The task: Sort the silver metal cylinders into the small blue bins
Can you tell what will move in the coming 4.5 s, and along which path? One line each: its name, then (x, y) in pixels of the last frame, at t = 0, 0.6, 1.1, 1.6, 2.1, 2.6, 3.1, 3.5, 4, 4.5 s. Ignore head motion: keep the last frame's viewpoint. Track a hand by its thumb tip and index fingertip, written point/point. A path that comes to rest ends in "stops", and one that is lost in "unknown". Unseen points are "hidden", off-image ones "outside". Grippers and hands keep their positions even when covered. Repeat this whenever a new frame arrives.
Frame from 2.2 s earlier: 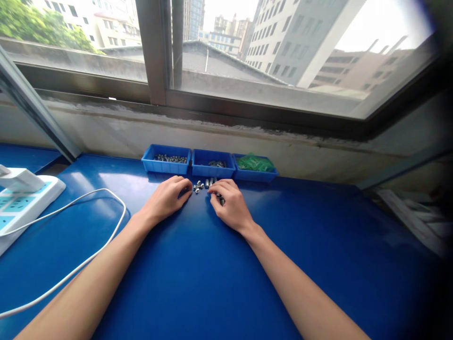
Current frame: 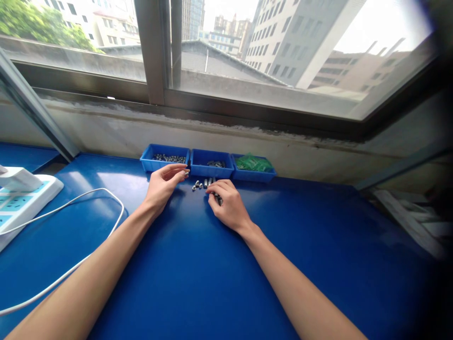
short silver cylinder: (187, 173) (183, 168) (181, 159) hidden hidden hidden hidden hidden hidden hidden
short silver cylinder: (194, 188) (194, 188) (194, 188) (195, 188) (195, 178) (175, 159) hidden hidden hidden hidden
left hand: (189, 173)/(188, 166) (184, 168)/(181, 164) (177, 160)/(180, 157) (194, 189)/(196, 189) (198, 178)/(194, 176) (179, 157)/(175, 157) (183, 162)/(183, 162) (197, 191)/(200, 188) (200, 193)/(203, 189) (198, 176)/(198, 171)

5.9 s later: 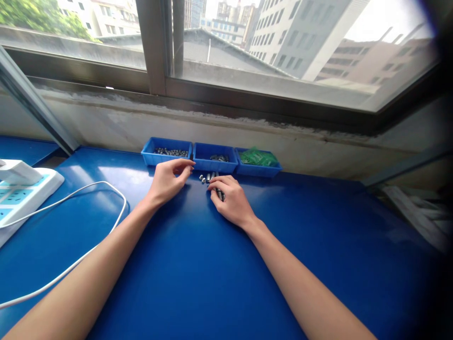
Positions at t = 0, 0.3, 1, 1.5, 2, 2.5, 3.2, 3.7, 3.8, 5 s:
short silver cylinder: (201, 178) (201, 178) (201, 181) (189, 161) (184, 160) (169, 144) hidden hidden hidden hidden
short silver cylinder: (204, 180) (204, 180) (204, 180) (204, 180) (204, 180) (204, 180) (202, 182) (187, 175) (187, 176) (172, 147)
left hand: (193, 167)/(197, 165) (201, 188)/(203, 184) (199, 183)/(204, 184) (194, 161)/(193, 168) (188, 160)/(185, 164) (174, 149)/(172, 141) (200, 185)/(206, 185) (195, 160)/(189, 177) (195, 158)/(188, 177) (176, 151)/(170, 132)

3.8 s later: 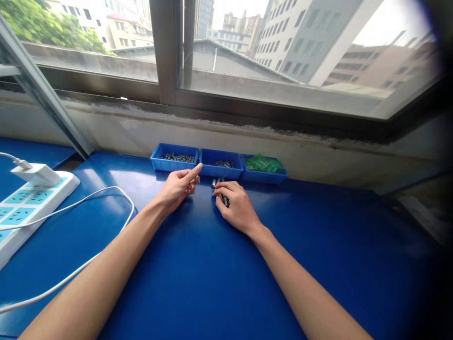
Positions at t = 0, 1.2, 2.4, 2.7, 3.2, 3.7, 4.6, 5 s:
short silver cylinder: (194, 181) (180, 154) hidden hidden hidden hidden hidden hidden
long silver cylinder: hidden hidden (208, 184) (209, 181) (216, 187) (235, 168) hidden hidden
left hand: (202, 165)/(194, 183) (183, 157)/(178, 139) (211, 185)/(214, 179) (212, 176)/(208, 174) (218, 184)/(213, 177) (212, 179)/(210, 165) (203, 179)/(204, 166) (211, 188)/(219, 177)
right hand: (219, 196)/(213, 198) (220, 196)/(213, 198) (242, 185)/(235, 180) (242, 185)/(236, 179) (218, 191)/(216, 186) (238, 167)/(237, 167) (236, 182)/(231, 179) (236, 183)/(231, 181)

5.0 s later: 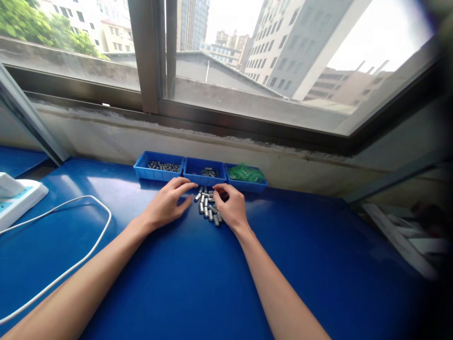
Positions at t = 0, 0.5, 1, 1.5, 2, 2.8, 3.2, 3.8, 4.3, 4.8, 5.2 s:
long silver cylinder: (197, 196) (191, 192) (193, 196) (208, 178) hidden hidden hidden hidden hidden hidden hidden
pile of silver cylinders: (210, 205) (210, 205) (210, 205) (210, 205) (210, 204) (199, 202) (197, 201) (194, 203) (198, 204) stops
left hand: (192, 197)/(200, 186) (192, 195)/(197, 188) (195, 189)/(194, 178) (193, 189)/(195, 177) (202, 202)/(204, 185) (189, 186)/(193, 180) (182, 181)/(187, 180) (184, 184)/(190, 180) (191, 194)/(194, 185) (193, 203)/(197, 192) (182, 198)/(189, 194)
right hand: (217, 192)/(212, 190) (208, 191)/(201, 189) (199, 199)/(196, 192) (211, 179)/(212, 176) (213, 208)/(223, 192) (190, 206)/(196, 189) (191, 205)/(191, 191) (188, 211)/(184, 198) (191, 220)/(194, 196) (196, 207)/(206, 198) (202, 200)/(206, 199)

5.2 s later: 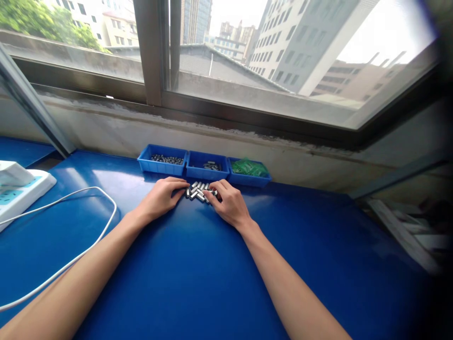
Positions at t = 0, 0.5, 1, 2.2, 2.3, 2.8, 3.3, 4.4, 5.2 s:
long silver cylinder: (188, 190) (190, 180) (199, 182) (216, 167) hidden hidden hidden hidden hidden
long silver cylinder: hidden hidden hidden (193, 194) (192, 192) (188, 185) (192, 181) (218, 173) hidden
left hand: (185, 190)/(192, 186) (192, 179)/(191, 172) (198, 183)/(193, 170) (193, 198)/(195, 193) (193, 196)/(195, 190) (191, 177)/(192, 182) (191, 182)/(190, 177) (197, 197)/(199, 192) (194, 195)/(198, 196)
right hand: (205, 192)/(208, 191) (214, 186)/(213, 193) (203, 192)/(200, 183) (217, 171)/(213, 166) (216, 177)/(212, 171) (214, 186)/(209, 183) (213, 187)/(207, 186) (218, 172)/(219, 169) (216, 179)/(213, 178)

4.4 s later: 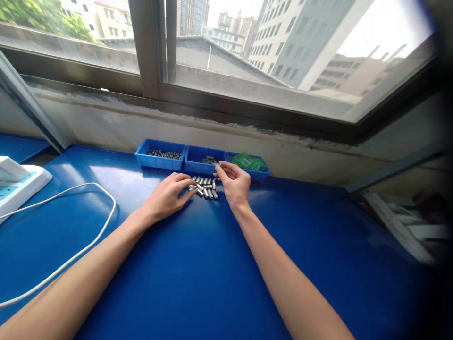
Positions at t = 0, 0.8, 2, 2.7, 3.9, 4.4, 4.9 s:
long silver cylinder: (193, 187) (194, 187) (196, 180) (214, 162) hidden hidden hidden
long silver cylinder: hidden hidden (193, 188) (195, 189) (195, 189) (196, 180) (194, 183)
left hand: (196, 191)/(199, 186) (193, 189)/(197, 191) (196, 178)/(193, 178) (193, 193)/(195, 191) (195, 194)/(201, 189) (195, 182)/(198, 178) (196, 179)/(195, 170)
right hand: (217, 166)/(218, 164) (215, 174)/(212, 172) (200, 185)/(197, 180) (214, 163)/(210, 159) (204, 184)/(200, 182) (203, 186)/(198, 182) (196, 188)/(193, 181)

